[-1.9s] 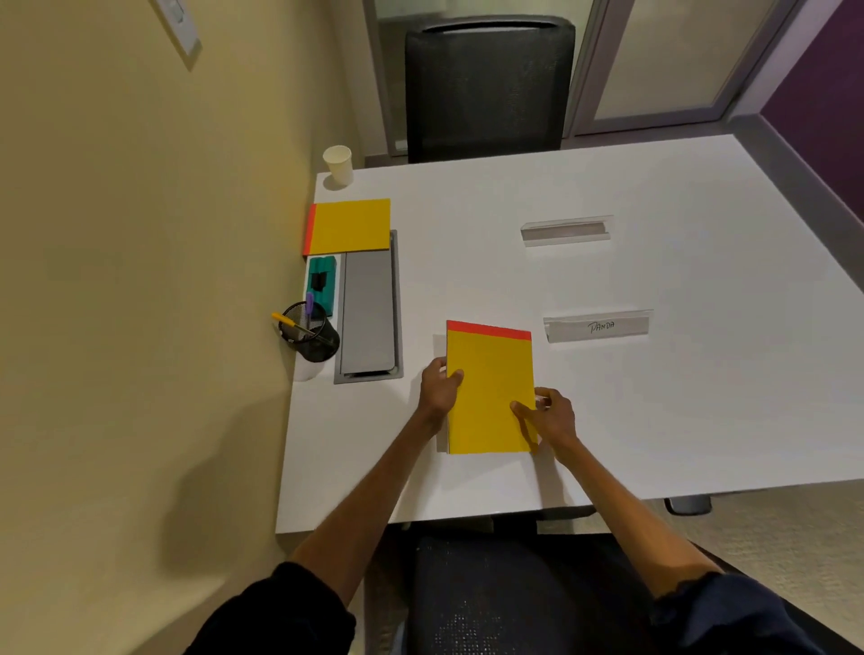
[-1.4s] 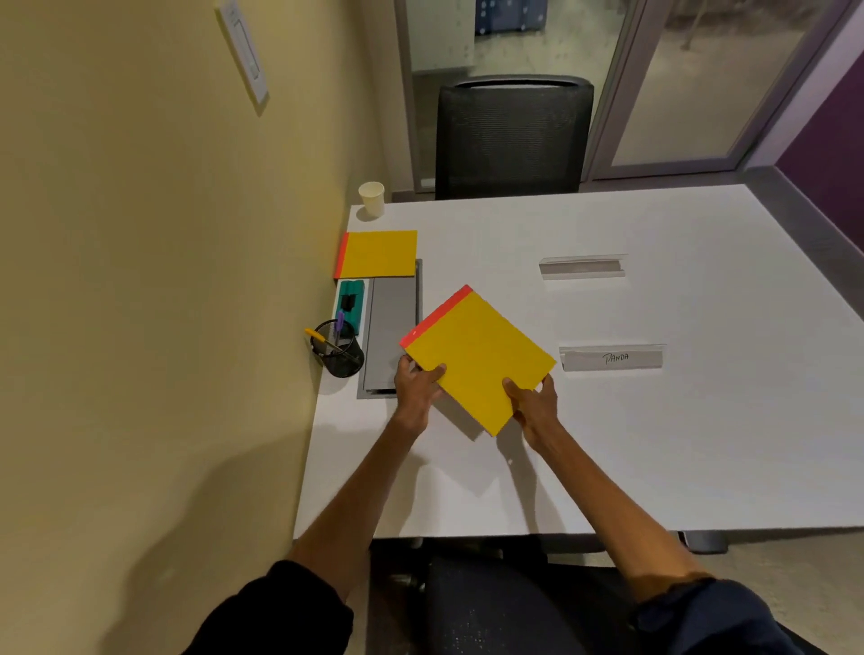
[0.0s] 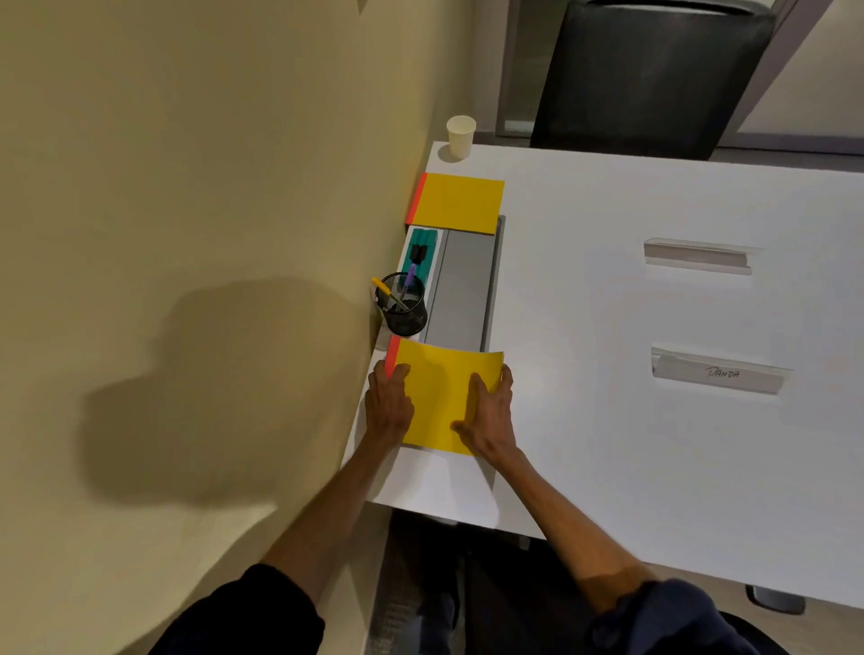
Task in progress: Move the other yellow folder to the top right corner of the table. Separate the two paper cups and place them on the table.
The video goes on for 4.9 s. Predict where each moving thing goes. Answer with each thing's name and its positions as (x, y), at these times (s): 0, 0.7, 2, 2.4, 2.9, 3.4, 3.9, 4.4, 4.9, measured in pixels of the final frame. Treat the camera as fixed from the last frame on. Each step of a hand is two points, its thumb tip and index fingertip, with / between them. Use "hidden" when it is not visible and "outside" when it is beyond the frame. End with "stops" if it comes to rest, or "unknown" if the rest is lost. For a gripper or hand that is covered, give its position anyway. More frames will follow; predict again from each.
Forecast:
yellow folder with red spine: (443, 396) (426, 393) (420, 393) (418, 404) (418, 404) (418, 404) (418, 404) (418, 404) hidden
left hand: (402, 395)/(403, 365) (424, 391)/(413, 363) (422, 386)/(419, 355) (470, 380)/(456, 347) (572, 383)/(564, 335) (708, 462)/(694, 387) outside outside outside
right hand: (446, 417)/(488, 369) (430, 413)/(463, 372) (461, 383)/(492, 353) (524, 370)/(556, 351) (659, 389)/(694, 367) (821, 525)/outside outside outside unknown

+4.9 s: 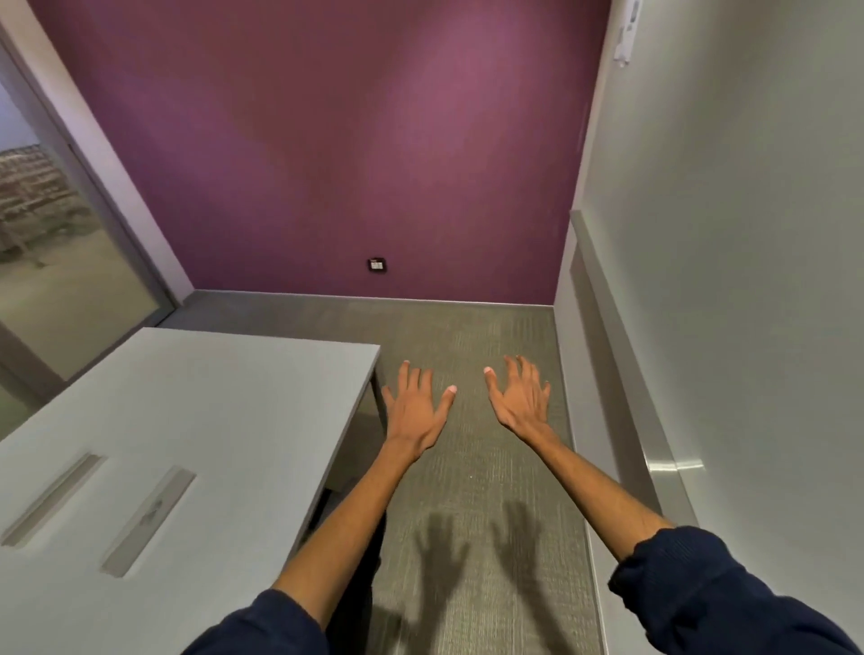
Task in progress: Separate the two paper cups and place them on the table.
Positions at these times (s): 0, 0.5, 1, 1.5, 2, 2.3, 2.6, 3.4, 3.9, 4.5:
left hand: (451, 387)/(430, 372) (499, 333)/(477, 320) (503, 283)/(480, 275) (492, 239)/(473, 231) (452, 201)/(435, 197) (423, 197)/(404, 195) (388, 201)/(369, 201) (278, 209)/(258, 216) (211, 208)/(190, 215) (142, 226)/(122, 235)
right hand: (490, 370)/(509, 359) (535, 323)/(549, 314) (533, 279)/(540, 268) (509, 235)/(517, 229) (464, 197)/(467, 193) (434, 195)/(434, 192) (396, 198)/(396, 197) (282, 203)/(279, 202) (213, 203)/(208, 203) (146, 215)/(140, 215)

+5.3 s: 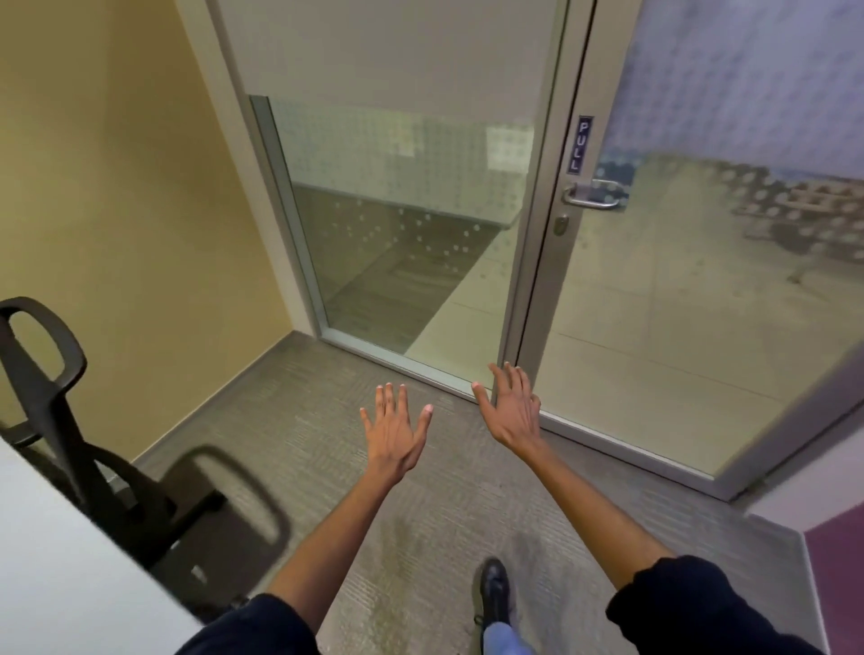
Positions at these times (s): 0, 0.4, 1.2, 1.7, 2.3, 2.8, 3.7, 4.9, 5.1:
left hand: (428, 405)/(399, 383) (395, 315)/(368, 307) (235, 264)/(211, 263) (145, 255)/(119, 262) (23, 246)/outside outside outside outside outside
right hand: (478, 383)/(492, 366) (424, 305)/(435, 290) (257, 261)/(264, 245) (166, 253)/(174, 242) (61, 259)/(61, 260) outside outside outside outside

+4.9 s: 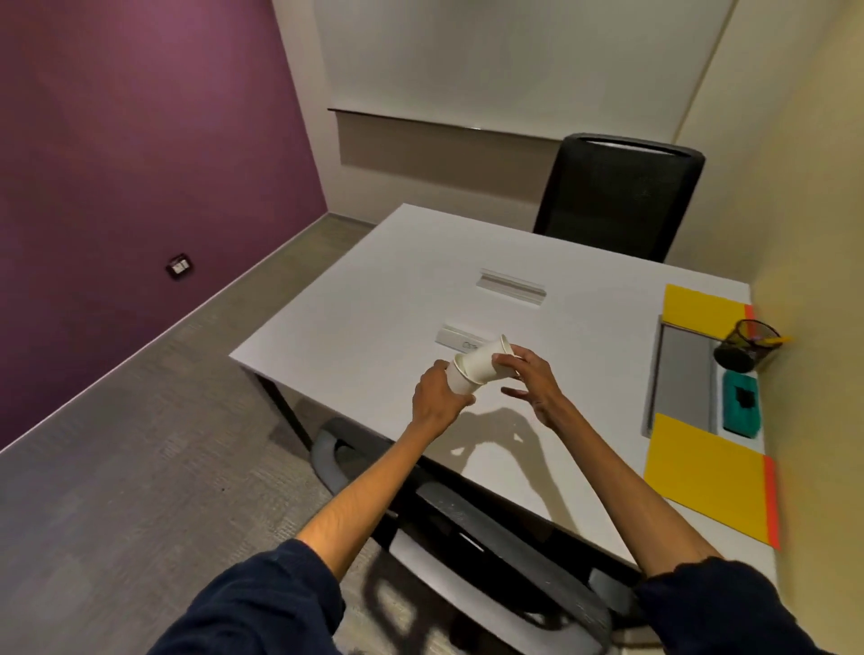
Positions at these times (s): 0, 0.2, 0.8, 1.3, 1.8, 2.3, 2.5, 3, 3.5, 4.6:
white paper cup: (487, 361) (408, 339) (305, 309) (342, 270) (391, 283) (396, 297) (397, 300) (383, 292) (367, 284) hidden
white paper cup: (460, 377) (386, 356) (276, 337) (305, 286) (344, 290) (353, 300) (348, 299) (339, 292) (280, 263) (136, 254)
left hand: (477, 401)/(454, 372) (396, 376)/(373, 353) (279, 351)/(256, 334) (306, 293)/(290, 276) (341, 290)/(330, 275) (345, 297)/(339, 284) (340, 297)/(335, 283) (332, 293)/(327, 275) (275, 271)/(267, 248) (128, 256)/(120, 236)
right hand: (496, 358)/(501, 349) (420, 337)/(429, 327) (321, 308)/(333, 304) (355, 271)/(368, 272) (385, 295)/(412, 285) (391, 314)/(420, 300) (392, 316)/(422, 304) (376, 279)/(402, 272) (276, 247)/(298, 241) (117, 246)/(130, 233)

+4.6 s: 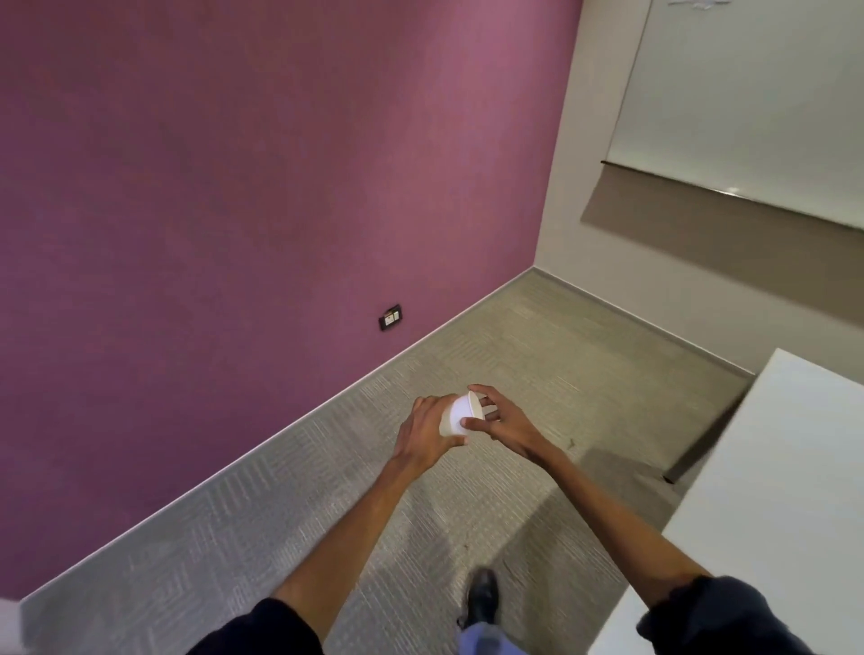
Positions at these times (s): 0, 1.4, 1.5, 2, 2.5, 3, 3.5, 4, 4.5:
white paper cup: (462, 415) (562, 217) (571, 213) (633, 210) (738, 200) (856, 227) outside outside outside
left hand: (471, 440)/(456, 393) (556, 229)/(560, 211) (565, 223)/(570, 207) (625, 219)/(632, 207) (729, 206)/(738, 196) (840, 230)/(862, 223) outside outside outside
right hand: (462, 422)/(469, 389) (562, 220)/(574, 209) (571, 217)/(583, 207) (633, 212)/(647, 205) (739, 200)/(757, 196) (856, 228)/outside outside outside outside

